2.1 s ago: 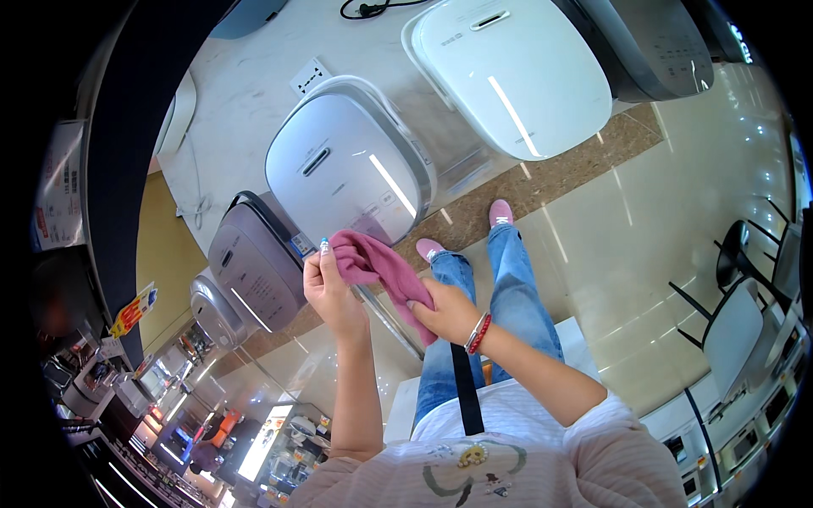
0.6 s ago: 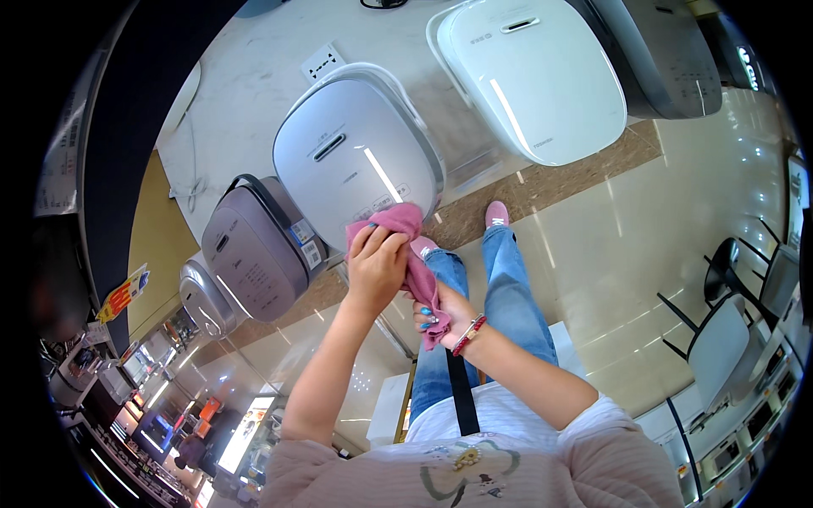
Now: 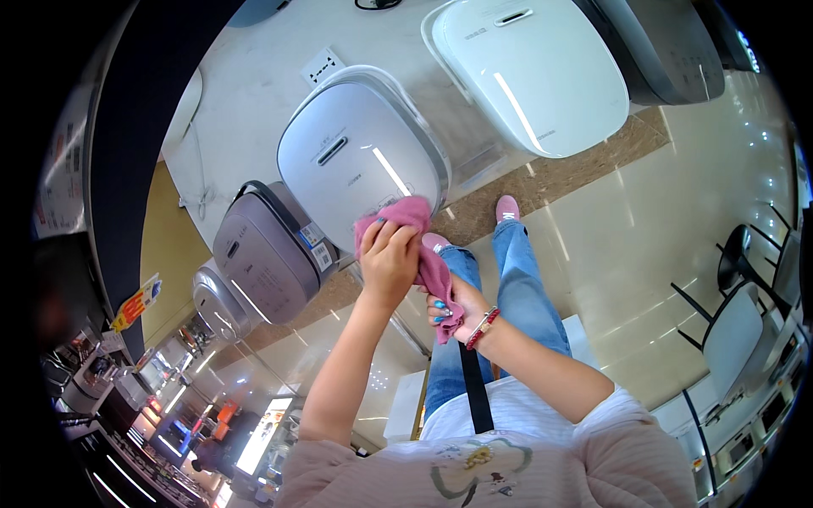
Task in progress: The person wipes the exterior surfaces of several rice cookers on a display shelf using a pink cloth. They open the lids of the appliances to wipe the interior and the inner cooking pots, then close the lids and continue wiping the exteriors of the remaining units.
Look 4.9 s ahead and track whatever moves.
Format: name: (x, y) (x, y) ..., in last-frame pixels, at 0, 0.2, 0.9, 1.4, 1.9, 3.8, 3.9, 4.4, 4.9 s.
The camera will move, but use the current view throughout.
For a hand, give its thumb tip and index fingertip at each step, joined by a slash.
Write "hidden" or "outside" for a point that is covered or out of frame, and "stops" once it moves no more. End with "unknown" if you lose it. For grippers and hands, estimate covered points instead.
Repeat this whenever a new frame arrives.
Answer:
pink cloth: (417, 241) (398, 265) (418, 240) (359, 239) (415, 240) (416, 287) (417, 286) (414, 279) (452, 220)
left hand: (412, 235)/(409, 230) (384, 248)/(380, 243) (412, 231)/(411, 226) (332, 209)/(319, 203) (419, 233)/(409, 217) (395, 282)/(400, 274) (395, 280)/(401, 273) (403, 278)/(401, 269) (335, 226)/(313, 200)
right hand: (435, 270)/(421, 287) (431, 277)/(419, 289) (442, 269)/(423, 286) (391, 246)/(381, 263) (443, 270)/(432, 281) (425, 250)/(433, 243) (423, 246)/(432, 239) (416, 254)/(420, 246) (418, 253)/(419, 249)

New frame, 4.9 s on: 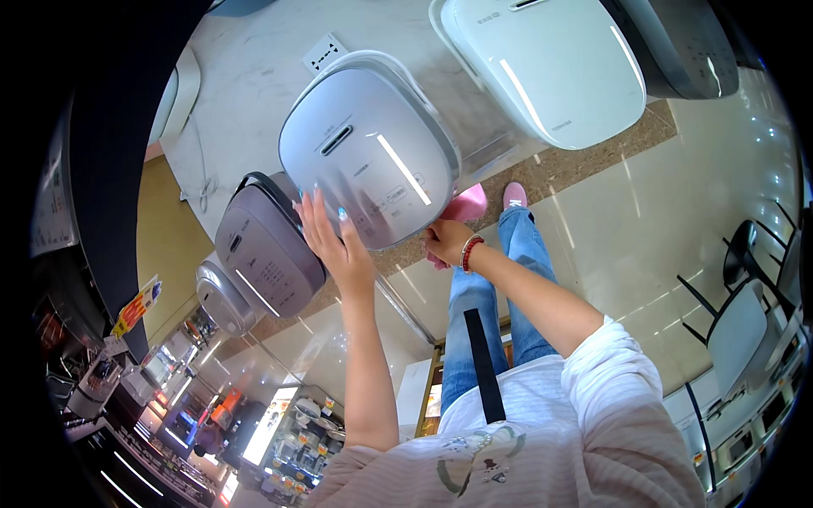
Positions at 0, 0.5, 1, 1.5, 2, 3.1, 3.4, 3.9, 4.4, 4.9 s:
pink cloth: (462, 210) (427, 257) (486, 195) (488, 189) (491, 181) (467, 208) (477, 230) (467, 263) (431, 261) (466, 257)
silver rice cooker with white handle: (367, 152) (367, 152) (367, 152) (365, 153) (364, 153) (343, 140) stops
left hand: (342, 218)/(319, 190) (358, 206)/(342, 175) (327, 205)/(308, 181) (302, 191)/(279, 179) (303, 189)/(275, 178) (205, 202)/(175, 195) (194, 194)/(171, 190) (437, 292)/(451, 260) (395, 264)/(415, 246) (331, 205)/(328, 207)
right hand: (428, 243)/(429, 238) (424, 243)/(430, 250) (435, 218)/(458, 180) (436, 215)/(455, 146) (428, 218)/(459, 149) (456, 230)/(465, 195) (457, 259)/(455, 249) (476, 232)/(456, 230) (433, 275)/(448, 251) (472, 248)/(468, 224)

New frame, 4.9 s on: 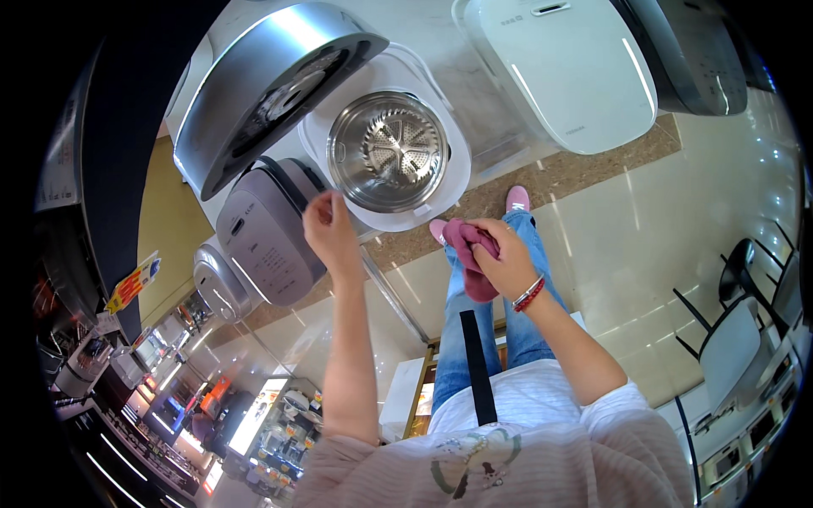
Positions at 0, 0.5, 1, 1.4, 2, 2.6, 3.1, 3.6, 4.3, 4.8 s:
pink cloth: (471, 254) (478, 263) (467, 256) (444, 208) (430, 217) (451, 349) (452, 352) (420, 265) (430, 218) (436, 221)
perforated steel steamer basket: (387, 151) (387, 151) (389, 152) (389, 151) (375, 151) (394, 287) (382, 295) (346, 208) (389, 153) (391, 152)
left hand: (338, 194)/(335, 196) (341, 157)/(328, 156) (343, 153)/(320, 156) (346, 151)/(330, 156) (327, 153)/(315, 160) (344, 281)/(331, 295) (323, 293)/(309, 308) (290, 211)/(279, 228) (339, 149)/(327, 166) (347, 145)/(331, 167)
right hand: (478, 245)/(475, 222) (483, 258)/(479, 238) (465, 228)/(481, 243) (439, 194)/(448, 157) (422, 201)/(431, 172) (442, 351)/(457, 318) (439, 358)/(446, 322) (409, 268)/(425, 232) (421, 210)/(441, 177) (424, 211)/(443, 175)

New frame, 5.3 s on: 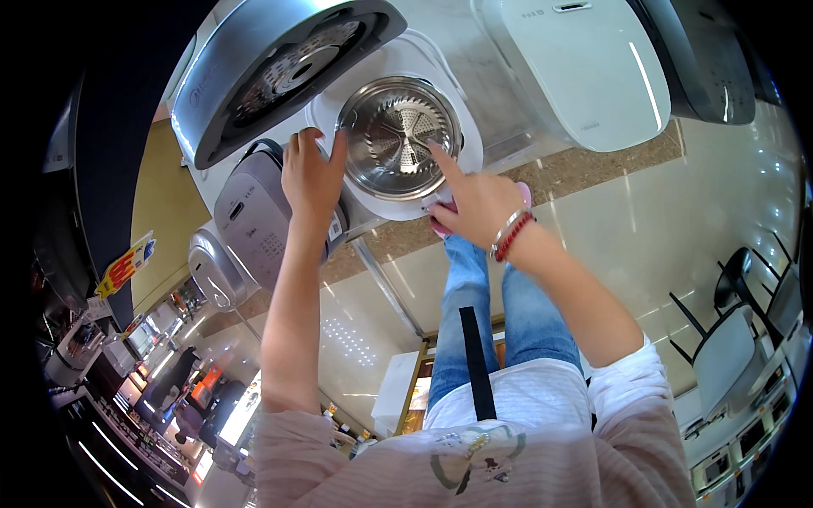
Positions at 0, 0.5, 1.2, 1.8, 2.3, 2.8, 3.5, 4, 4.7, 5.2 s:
pink cloth: (445, 216) (492, 198) (554, 177) (545, 190) (551, 153) (512, 172) (438, 60) (495, 182) (550, 195) (548, 201)
silver rice cooker with white handle: (366, 117) (366, 117) (366, 117) (366, 117) (366, 117) (366, 117) (356, 113) (376, 133) (384, 131) (383, 128)
left hand: (335, 137)/(321, 135) (405, 208)/(392, 186) (451, 191)/(426, 178) (365, 162)/(362, 149) (369, 177)/(365, 166) (281, 215)/(281, 192) (165, 157)/(187, 136) (358, 238)/(308, 204) (400, 226)/(340, 201) (399, 225)/(341, 200)
right hand: (436, 208)/(439, 146) (461, 212)/(457, 155) (486, 169)/(457, 117) (476, 186)/(445, 154) (481, 150)/(449, 125) (512, 146)/(514, 123) (418, 27)/outside (499, 183)/(465, 123) (490, 199)/(482, 143) (490, 191)/(482, 144)

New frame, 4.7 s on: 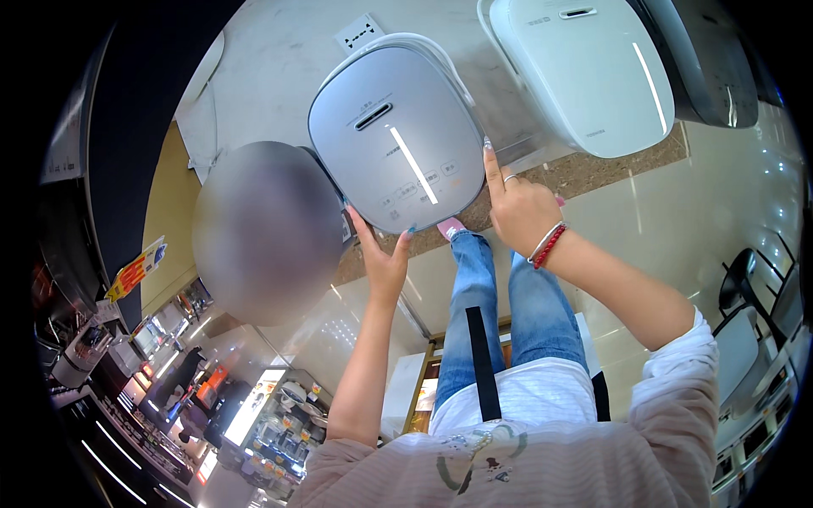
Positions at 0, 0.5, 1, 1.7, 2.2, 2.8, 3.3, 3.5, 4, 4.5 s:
pink cloth: (558, 201) (556, 206) (495, 294) (465, 307) (397, 266) (342, 170) (372, 195) (383, 206) (400, 208) (415, 232)
silver rice cooker with white handle: (396, 137) (395, 134) (406, 132) (395, 136) (389, 144) (354, 143) (355, 161) (369, 158) (389, 148) (388, 148)
left hand: (411, 230)/(352, 204) (410, 229)/(353, 203) (485, 299)/(454, 259) (456, 323)/(437, 292) (383, 274)/(373, 257) (397, 181)/(361, 144) (380, 182)/(347, 160) (352, 186)/(338, 173) (369, 174)/(363, 156) (374, 188)/(376, 179)
right hand: (499, 204)/(492, 149) (499, 196)/(491, 150) (502, 289)/(500, 254) (408, 44)/(425, 44) (473, 128)/(471, 86) (429, 142)/(401, 120) (428, 126)/(418, 118) (436, 115)/(430, 111) (435, 103)/(433, 101) (432, 123)/(415, 114)

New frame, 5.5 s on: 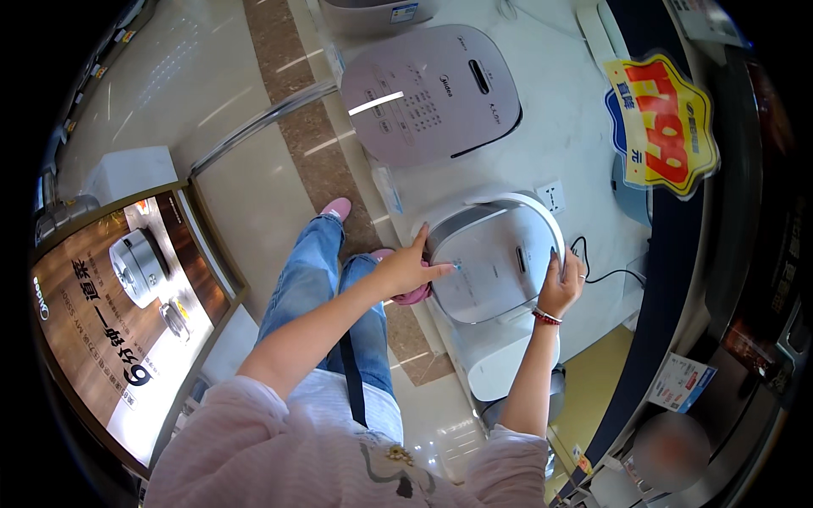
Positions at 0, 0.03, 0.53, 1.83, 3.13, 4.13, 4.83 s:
pink cloth: (409, 291) (409, 291) (413, 294) (400, 384) (436, 408) (503, 379) (511, 380)
silver rice cooker with white handle: (490, 260) (491, 259) (492, 256) (519, 303) stops
left hand: (450, 271)/(421, 224) (451, 271)/(422, 224) (451, 275)/(422, 226) (417, 384)/(418, 371) (434, 428)/(449, 415) (463, 374)/(471, 347) (445, 367)/(469, 348)
right hand: (556, 255)/(565, 247) (558, 253)/(567, 244) (566, 222)/(556, 220) (412, 384)/(409, 381) (408, 414)/(438, 397) (493, 372)/(513, 366) (492, 383)/(512, 376)

